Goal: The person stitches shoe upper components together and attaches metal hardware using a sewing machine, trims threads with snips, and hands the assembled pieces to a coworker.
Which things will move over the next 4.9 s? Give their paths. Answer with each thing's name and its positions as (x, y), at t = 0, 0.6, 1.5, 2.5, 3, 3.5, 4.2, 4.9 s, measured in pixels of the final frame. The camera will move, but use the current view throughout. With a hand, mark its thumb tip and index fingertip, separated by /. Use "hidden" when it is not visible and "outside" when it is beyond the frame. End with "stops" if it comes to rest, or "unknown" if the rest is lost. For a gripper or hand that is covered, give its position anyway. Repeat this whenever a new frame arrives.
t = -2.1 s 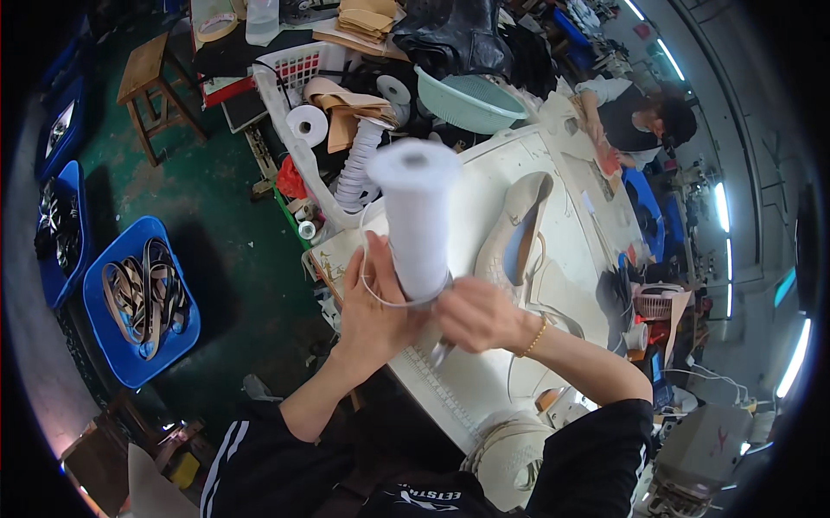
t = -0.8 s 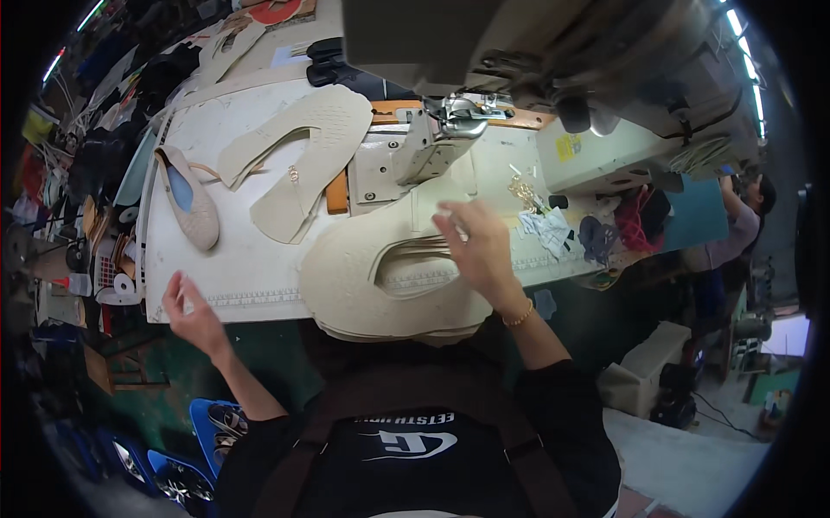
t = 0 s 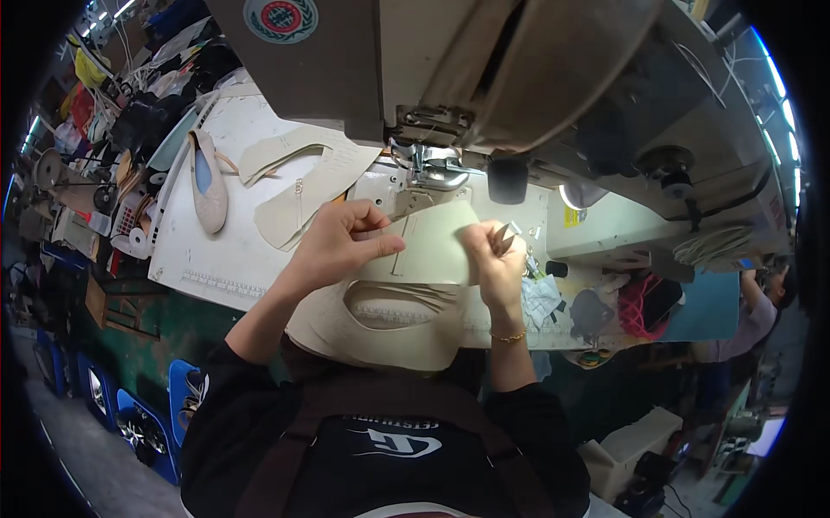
metal thread snips: (503, 237) hidden hidden (453, 223) (518, 208) (603, 297) (603, 326) (570, 334)
cream shoe upper: (389, 259) (388, 238) (376, 223) (361, 212) stops
short white elastic strip: hidden hidden hidden hidden hidden (580, 269) (585, 288) (535, 290)
left hand: (399, 243)/(386, 241) (411, 186)/(405, 200) (414, 185)/(414, 180) (395, 175)/(394, 171) (489, 263)/(492, 259) (528, 233)/(521, 225) (529, 222)/(529, 212) (515, 283)/(510, 282)
right hand: (469, 228)/(462, 234) (499, 201)/(493, 199) (497, 196)/(503, 207) (422, 200)/(415, 207) (523, 223)/(525, 226) (583, 277)/(584, 279) (593, 297)/(593, 294) (541, 296)/(542, 296)

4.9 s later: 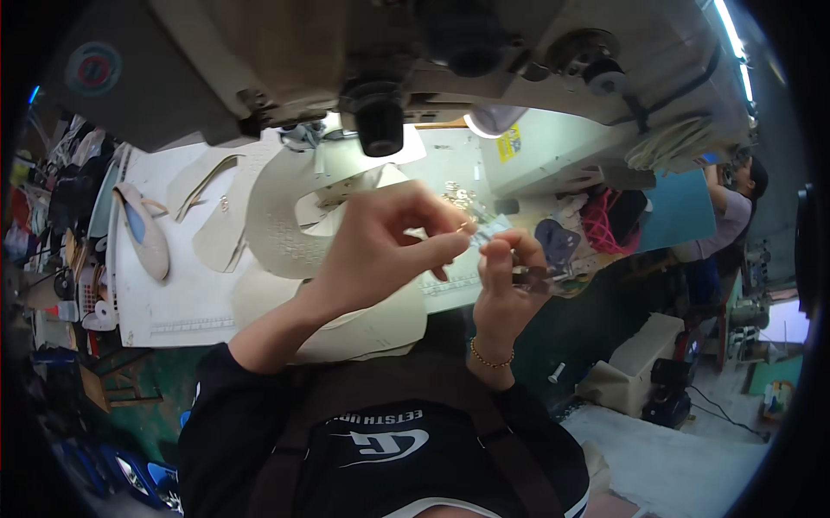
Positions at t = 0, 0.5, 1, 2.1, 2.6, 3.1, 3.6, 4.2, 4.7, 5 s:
metal thread snips: (534, 276) (416, 306) (420, 270) (397, 186) (390, 179) (395, 181) (388, 185) (386, 173) (353, 211) (357, 206)
cream shoe upper: (275, 207) (275, 207) (275, 207) (296, 225) (283, 228) (280, 231) (281, 237) (279, 232) (277, 225) (275, 221)
small gold buckle: (464, 227) (344, 277) (338, 277) (342, 174) (337, 176) (340, 180) hidden hidden hidden hidden
short white elastic strip: (482, 238) (417, 255) (345, 273) (341, 166) (337, 165) (337, 168) hidden hidden hidden hidden
left hand: (457, 237)/(449, 237) (341, 282)/(341, 275) (338, 288)/(339, 272) (328, 157)/(304, 137) (332, 161)/(317, 176) (337, 166)/(318, 175) (329, 172)/(326, 170) (322, 153)/(325, 143) (316, 151)/(320, 139) (314, 151)/(318, 140)
right hand: (491, 243)/(493, 242) (356, 293)/(350, 281) (352, 277)/(358, 268) (348, 176)/(345, 175) (342, 176)/(340, 179) (351, 176)/(344, 178) (342, 174)/(345, 192) (340, 154)/(345, 180) (348, 185)/(334, 158) (346, 179)/(331, 156)

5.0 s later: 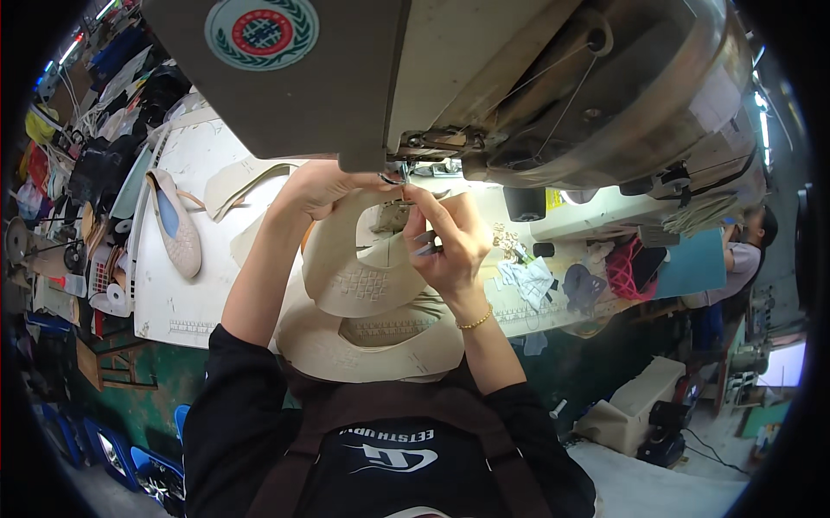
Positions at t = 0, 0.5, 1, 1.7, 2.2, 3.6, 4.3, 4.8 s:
metal thread snips: (429, 242) (428, 236) (476, 241) hidden hidden hidden (461, 274) hidden
cream shoe upper: (333, 242) (333, 238) (331, 230) (321, 223) (420, 242) (418, 247) (404, 200) (381, 206)
left hand: (386, 181)/(388, 169) (389, 178)/(388, 161) (373, 161)/(373, 148) (352, 142)/(355, 122) (396, 173)/(384, 163) (400, 172)/(398, 160) (349, 178)/(356, 167) (396, 223)/(392, 212)
right hand: (418, 213)/(412, 191) (424, 208)/(416, 184) (464, 202)/(466, 201) (509, 207)/(515, 207) (659, 266)/(657, 259) (654, 224)/(653, 230) (463, 261)/(468, 216) (491, 191)/(487, 205)

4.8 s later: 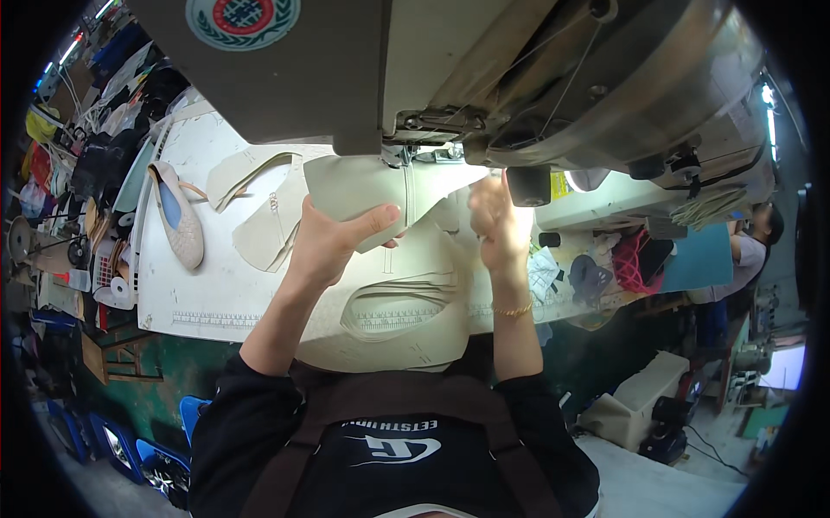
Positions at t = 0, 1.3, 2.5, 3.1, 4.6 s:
metal thread snips: hidden hidden hidden (504, 233) (472, 273)
cream shoe upper: (383, 194) (281, 175) (307, 167) stops
cream shoe upper: (324, 317) (324, 317) (315, 315) (333, 299) (331, 318)
left hand: (397, 210)/(394, 199) (390, 148)/(394, 143) (381, 286)/(363, 247) (391, 237)/(374, 251) (266, 296)/(241, 281)
right hand: (495, 179)/(492, 194) (518, 101)/(511, 93) (453, 211)/(456, 203) (472, 220)/(467, 238) (452, 265)/(450, 286)

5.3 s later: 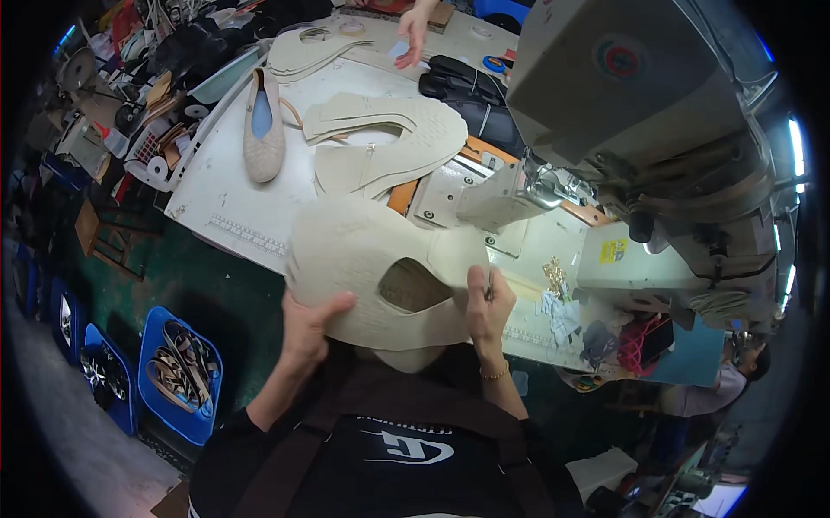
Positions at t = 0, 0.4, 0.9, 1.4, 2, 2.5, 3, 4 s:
metal thread snips: (489, 285) (469, 118) hidden hidden (474, 295) (473, 316) (474, 316) (479, 269)
cream shoe upper: (418, 140) (416, 151) (411, 95) hidden hidden hidden hidden hidden
cream shoe upper: (350, 269) (237, 62) outside hidden hidden hidden hidden hidden
thick stack of cream shoe uppers: (363, 278) (247, 82) outside (375, 38) (385, 10) (400, 11) outside hidden
small stack of cream uppers with gold buckles: (402, 145) (402, 158) (403, 100) (421, 58) hidden hidden hidden hidden
left hand: (350, 298)/(328, 263) (221, 49)/(228, 31) outside (401, 12)/outside outside outside (320, 7)/(302, 18) (314, 37)/(327, 32)
right hand: (472, 267)/(477, 284) (426, 130)/(481, 128) (450, 71)/(453, 52) outside (468, 291)/(480, 277) (474, 309)/(477, 297) (473, 309)/(475, 297) (463, 269)/(464, 222)

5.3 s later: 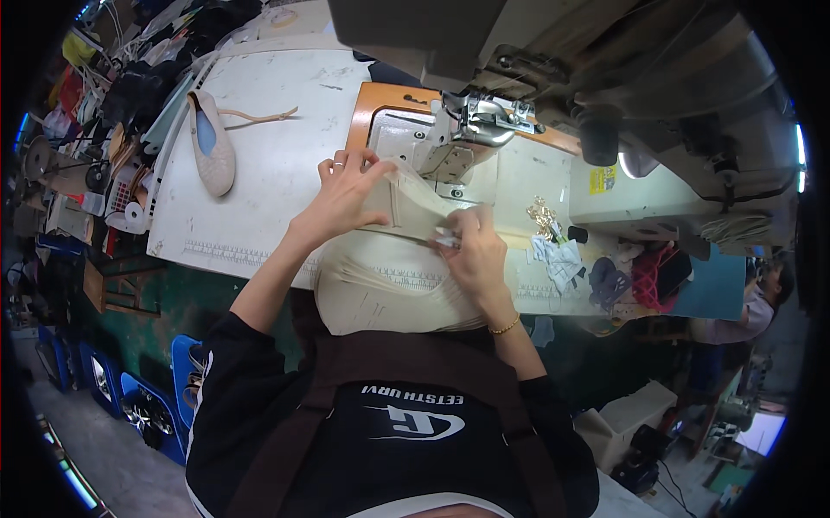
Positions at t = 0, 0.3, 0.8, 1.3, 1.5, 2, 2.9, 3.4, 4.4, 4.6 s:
metal thread snips: (447, 237) (520, 229) (563, 200) (565, 197) (565, 196) (500, 199) (561, 229) (551, 237) (513, 266) (508, 274)
cream strapped shoe upper: (415, 214) (433, 212) (470, 199) (470, 189) (444, 162) stops
left hand: (384, 220)/(384, 183) (415, 175)/(410, 151) (460, 135)/(446, 111) (448, 124)/(446, 104) (429, 113)/(431, 90) (448, 159)/(460, 149) (532, 205)/(535, 201) (545, 207)/(551, 195) (444, 250)/(452, 241) (442, 253)/(451, 246)
right hand: (446, 242)/(455, 221) (479, 213)/(486, 213) (524, 178)/(524, 181) (523, 159)/(528, 159) (538, 168)/(543, 167) (477, 169)/(466, 183) (559, 233)/(561, 234) (577, 235)/(582, 234) (462, 252)/(465, 249) (457, 259)/(461, 256)

